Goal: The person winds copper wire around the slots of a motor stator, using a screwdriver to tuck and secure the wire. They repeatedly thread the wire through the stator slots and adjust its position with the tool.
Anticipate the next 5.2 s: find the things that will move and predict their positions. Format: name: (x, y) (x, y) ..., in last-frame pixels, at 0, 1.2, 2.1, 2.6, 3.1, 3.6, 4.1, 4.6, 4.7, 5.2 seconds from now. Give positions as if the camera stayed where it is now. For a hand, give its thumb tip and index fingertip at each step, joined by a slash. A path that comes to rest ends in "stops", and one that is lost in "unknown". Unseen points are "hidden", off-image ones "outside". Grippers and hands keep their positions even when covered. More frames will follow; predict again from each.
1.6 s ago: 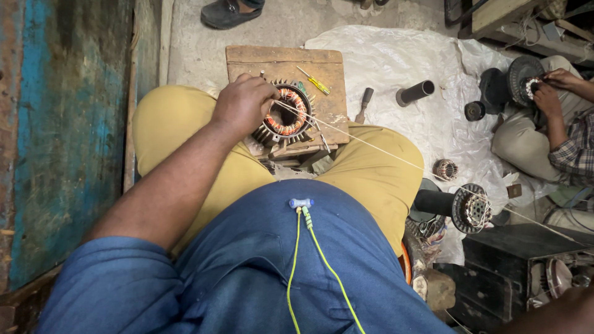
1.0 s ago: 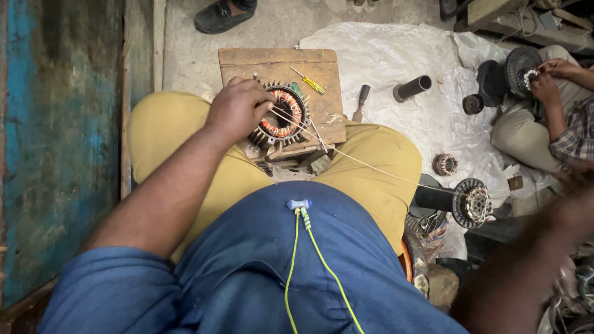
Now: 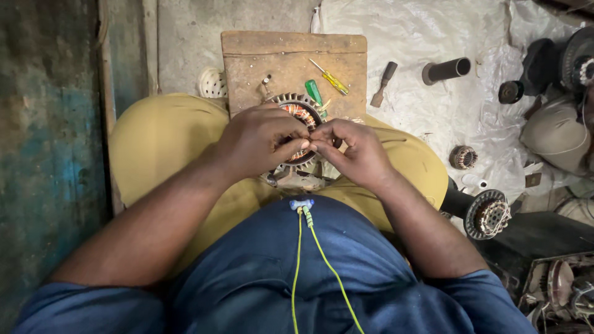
motor stator with copper windings: (292, 128) (292, 128) (292, 128) (291, 135) (291, 134) (297, 148) (297, 148) (295, 151) stops
white lacing string: (312, 141) (331, 156) (335, 157) (341, 163) (340, 160) (340, 162) (342, 170) (287, 125) (286, 125) (277, 140)
left hand: (303, 144)/(302, 135) (300, 112)/(305, 104) (257, 103)/(271, 95) (276, 125)/(282, 114) (296, 142)/(300, 135) (277, 141)/(279, 127) (250, 122)/(246, 112) (253, 126)/(236, 123) (253, 127)/(238, 123) (273, 127)/(269, 122)
right hand: (314, 150)/(317, 139) (371, 147)/(374, 142) (369, 142)/(372, 137) (369, 141)/(371, 137) (368, 140)/(370, 135) (369, 142)/(372, 137) (359, 150)/(370, 134) (300, 149)/(298, 138) (298, 148)/(294, 139) (287, 168)/(283, 163)

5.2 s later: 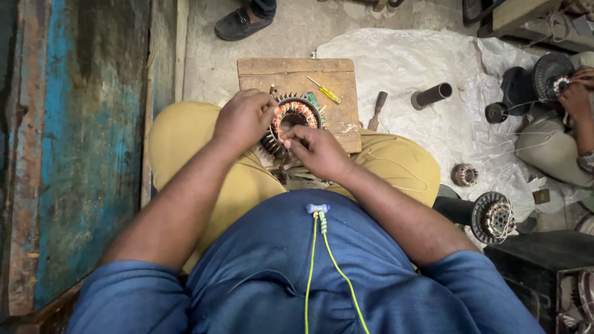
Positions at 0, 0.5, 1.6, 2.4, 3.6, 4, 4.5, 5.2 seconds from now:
white lacing string: (279, 133) (287, 141) (334, 127) (387, 128) (461, 142) stops
left hand: (274, 110)/(270, 106) (275, 107)/(271, 104) (266, 119)/(257, 119) (265, 118)/(273, 113) (274, 138)/(275, 111) (276, 138)/(273, 107) (279, 137)/(275, 107) (275, 121)/(276, 108)
right hand: (286, 141)/(283, 140) (297, 151)/(294, 150) (323, 132)/(321, 130) (358, 132)/(356, 128) (355, 127)/(356, 121) (362, 112)/(361, 106) (322, 131)/(318, 121) (326, 151)/(323, 142)

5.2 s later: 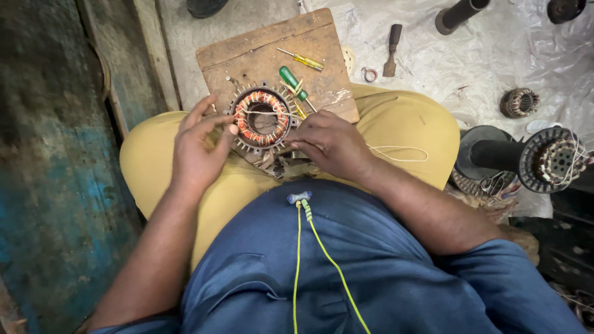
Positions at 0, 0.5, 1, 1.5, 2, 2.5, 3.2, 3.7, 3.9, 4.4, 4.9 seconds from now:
white lacing string: (376, 148) (376, 148) (376, 148) (376, 148) (376, 148) (376, 148) (249, 132) (240, 131) (238, 131) (229, 134) (223, 135)
left hand: (234, 131)/(232, 117) (249, 156)/(250, 159) (250, 148)/(237, 155) (247, 146)/(236, 153) (247, 145)/(237, 153) (248, 145)/(239, 146) stops
right hand: (293, 149)/(286, 141) (292, 167)/(285, 159) (292, 164)/(287, 155) (290, 165)/(282, 156) (291, 162)/(277, 153) (287, 144)/(279, 136) (294, 130)/(294, 127) (289, 130)/(289, 128) (289, 130)/(288, 127) (284, 130)/(282, 127) (280, 129)/(280, 127)

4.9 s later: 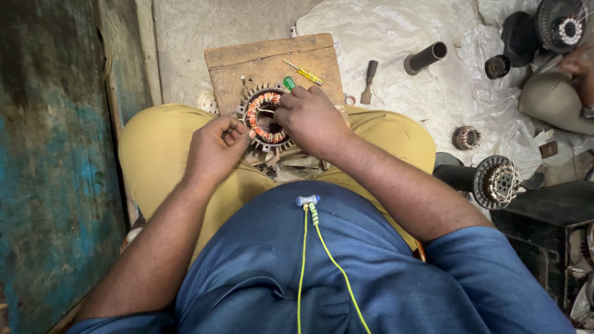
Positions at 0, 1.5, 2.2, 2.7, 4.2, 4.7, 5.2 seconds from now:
white lacing string: (269, 110) (270, 115) (270, 114) (269, 114) (386, 156) stops
left hand: (251, 135)/(244, 136) (241, 77)/(235, 78) (243, 78)/(236, 79) (243, 78)/(236, 78) (253, 90)/(245, 92) stops
right hand: (289, 126)/(288, 124) (276, 125)/(281, 128) (274, 125)/(281, 129) (273, 126)/(277, 126) (270, 126)/(275, 125) (273, 124)/(273, 123) (273, 120)/(276, 121)

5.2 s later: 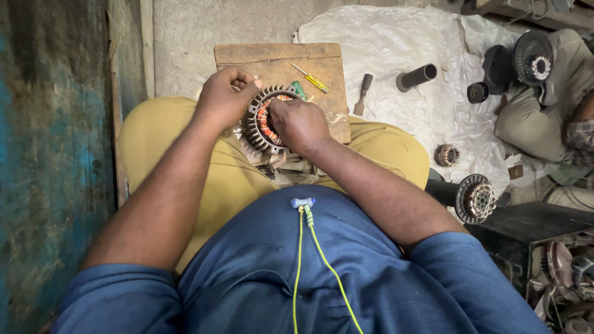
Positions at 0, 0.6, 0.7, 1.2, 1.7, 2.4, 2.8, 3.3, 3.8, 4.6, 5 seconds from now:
white lacing string: (381, 163) (392, 168) (392, 168) (391, 168) (390, 170) hidden hidden hidden hidden hidden hidden

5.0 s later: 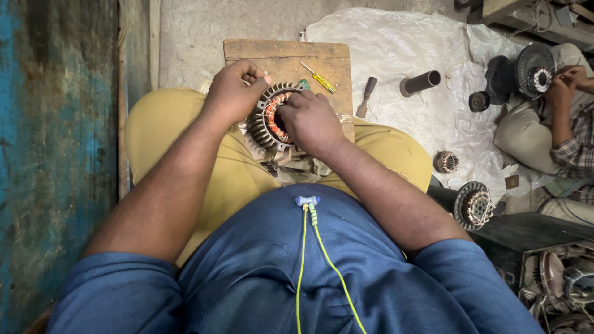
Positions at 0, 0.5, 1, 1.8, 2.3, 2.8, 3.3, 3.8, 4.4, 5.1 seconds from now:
left hand: (268, 80)/(258, 81) (268, 81)/(258, 81) (268, 81)/(258, 81) (268, 81)/(258, 81) (268, 81)/(258, 81) (268, 81)/(258, 82) (269, 82)/(259, 82) (268, 80)/(257, 80) (268, 82)/(257, 82) (259, 114)/(262, 95)
right hand: (290, 121)/(283, 114) (288, 121)/(283, 117) (285, 118)/(283, 113) (285, 118)/(286, 114) (288, 121)/(287, 118) (285, 120)/(284, 116) (283, 115)/(284, 113) stops

